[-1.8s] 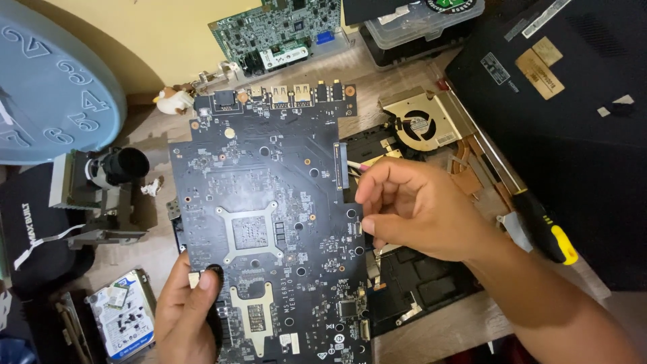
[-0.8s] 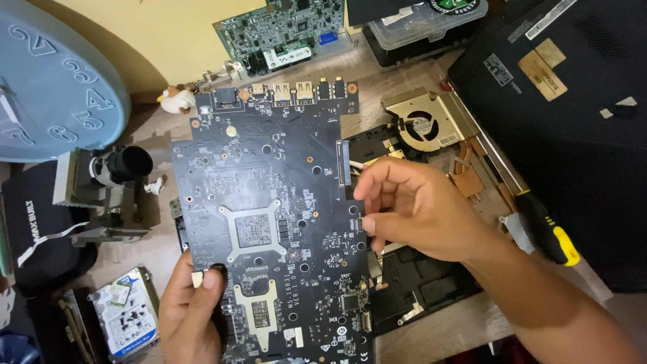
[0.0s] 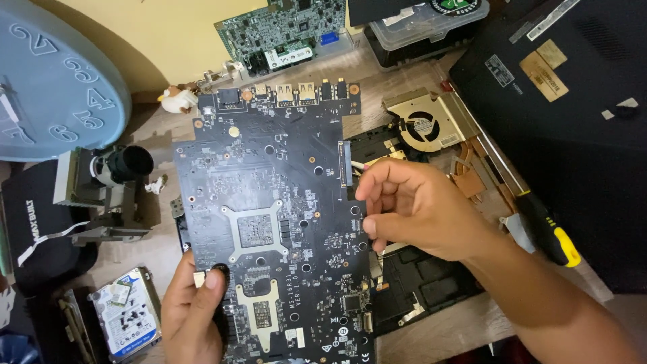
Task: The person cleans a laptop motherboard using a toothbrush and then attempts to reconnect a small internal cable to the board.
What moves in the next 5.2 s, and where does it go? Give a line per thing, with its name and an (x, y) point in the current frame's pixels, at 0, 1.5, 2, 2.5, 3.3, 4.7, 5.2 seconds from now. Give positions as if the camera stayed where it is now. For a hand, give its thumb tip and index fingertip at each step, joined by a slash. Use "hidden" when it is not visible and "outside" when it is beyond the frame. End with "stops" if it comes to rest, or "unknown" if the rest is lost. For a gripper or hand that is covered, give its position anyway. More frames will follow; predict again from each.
black laptop motherboard: (279, 222) (285, 224) (283, 223) (285, 223) (285, 223) (289, 234) (278, 228)
left hand: (218, 272)/(224, 236) (228, 264)/(231, 232) (224, 265)/(233, 234) (227, 266)/(234, 235) (226, 262)/(222, 236) (236, 247)/(224, 230) (220, 250)/(207, 232)
right hand: (359, 228)/(360, 206) (363, 224)/(365, 203) (364, 222)/(362, 203) (362, 221)/(363, 203) (368, 216)/(361, 199) (371, 259)/(358, 231) (375, 245)/(364, 220)

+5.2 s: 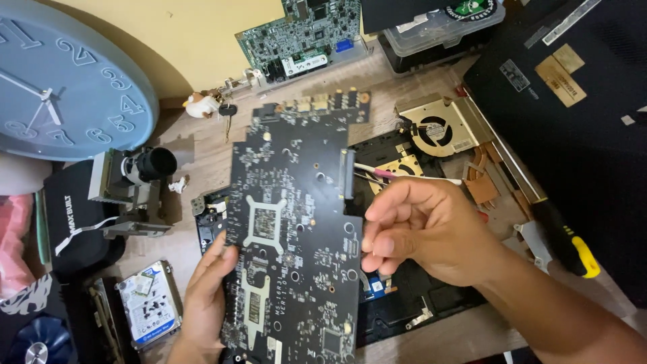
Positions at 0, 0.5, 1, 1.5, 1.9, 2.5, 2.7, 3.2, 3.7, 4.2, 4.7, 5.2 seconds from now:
black laptop motherboard: (290, 229) (278, 220) (285, 223) (289, 223) (283, 218) (281, 216) (282, 216) (218, 198) (247, 213) (265, 215) (269, 215) (274, 217)
tiny white connector piece: (363, 244) (377, 239) (369, 245) hidden hidden hidden hidden (355, 215) (351, 201) (350, 203) (351, 205) (355, 209)
left hand: (234, 246)/(224, 230) (219, 248)/(210, 230) (223, 251)/(219, 226) (228, 258)/(239, 224) (226, 260)/(235, 227) (224, 260)/(233, 229) (224, 259)/(233, 229) (164, 254)/(164, 222) (189, 259)/(201, 229) (211, 263)/(217, 233) (215, 265)/(221, 238) (218, 265)/(223, 232)
right hand: (379, 245)/(369, 221) (385, 232)/(376, 212) (375, 243)/(372, 225) (376, 234)/(373, 206) (369, 226)/(373, 199) (364, 217)/(370, 200) (364, 214)/(369, 198) (364, 219)/(371, 222) (363, 201)/(375, 221) (357, 204)/(358, 220) (357, 204)/(363, 220) (357, 209)/(360, 219)

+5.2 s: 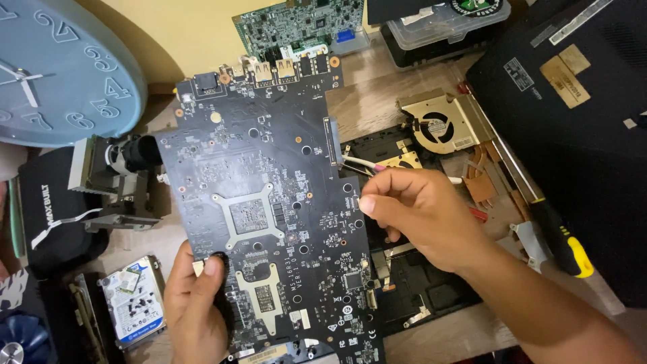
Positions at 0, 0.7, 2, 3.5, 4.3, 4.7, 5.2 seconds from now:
right hand: (363, 204)/(366, 214) (362, 203)/(364, 208) (366, 203)/(371, 210) (372, 189)/(374, 204) (369, 189)/(368, 201) (367, 191)/(367, 202) (365, 194)/(365, 202)

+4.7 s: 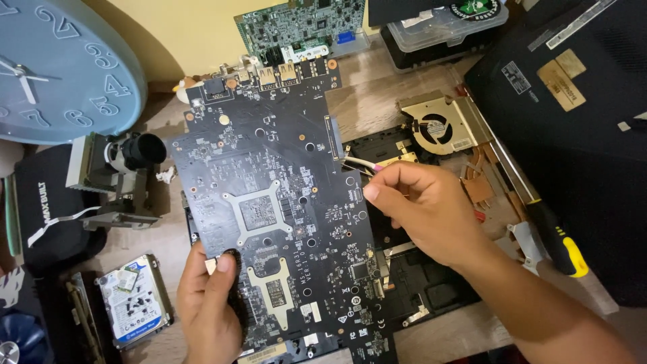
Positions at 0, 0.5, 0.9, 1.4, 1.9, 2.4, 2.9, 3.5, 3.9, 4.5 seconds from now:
right hand: (369, 191)/(368, 201) (367, 193)/(366, 201) (371, 197)/(370, 205) (369, 199)/(371, 208) (367, 203)/(370, 207) (370, 202)/(370, 207) (373, 198)/(370, 204) (374, 198)/(373, 207) (372, 202)/(373, 209) (381, 198)/(378, 203)

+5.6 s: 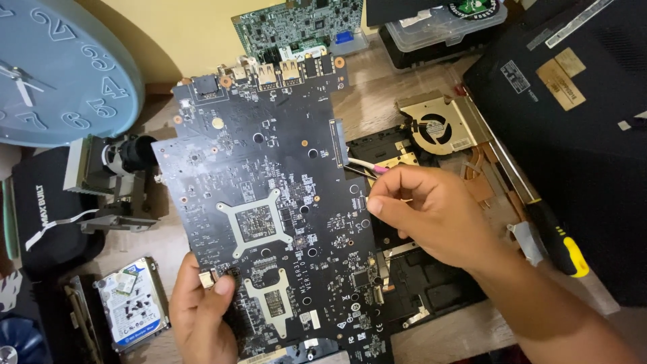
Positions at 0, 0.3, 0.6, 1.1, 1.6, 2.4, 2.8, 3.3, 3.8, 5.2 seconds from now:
left hand: (229, 279)/(230, 250) (229, 280)/(229, 246) (228, 280)/(229, 246) (233, 277)/(222, 232) (234, 276)/(229, 232) (229, 269)/(236, 227) (237, 274)/(214, 242) (244, 273)/(231, 227) (229, 258)/(242, 212) (238, 273)/(229, 232)
right hand: (371, 204)/(374, 211) (370, 206)/(369, 209) (371, 209)/(370, 212) (373, 214)/(376, 216) (373, 215)/(382, 220) (376, 217)/(378, 217) (375, 217)/(383, 223) (377, 212)/(384, 225) (366, 206)/(367, 213) (371, 220)/(375, 231)

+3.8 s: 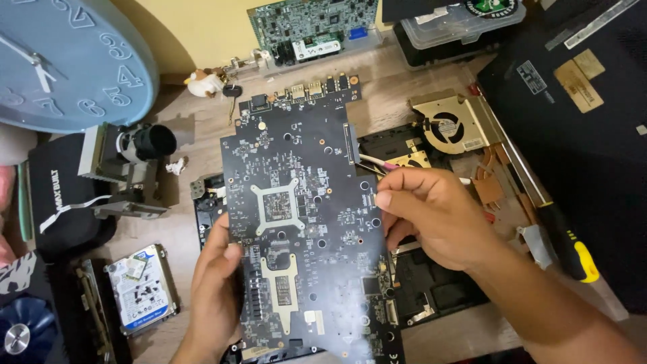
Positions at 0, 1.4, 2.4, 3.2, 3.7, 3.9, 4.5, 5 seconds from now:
left hand: (239, 248)/(252, 203) (247, 263)/(238, 222) (247, 257)/(245, 219) (242, 259)/(244, 222) (247, 255)/(251, 219) stops
right hand: (376, 202)/(376, 209) (380, 217)/(384, 227) (380, 204)/(378, 218) (387, 205)/(389, 204) (389, 203)/(387, 206) (399, 195)/(392, 206) (383, 199)/(378, 198) (378, 207)/(376, 213)

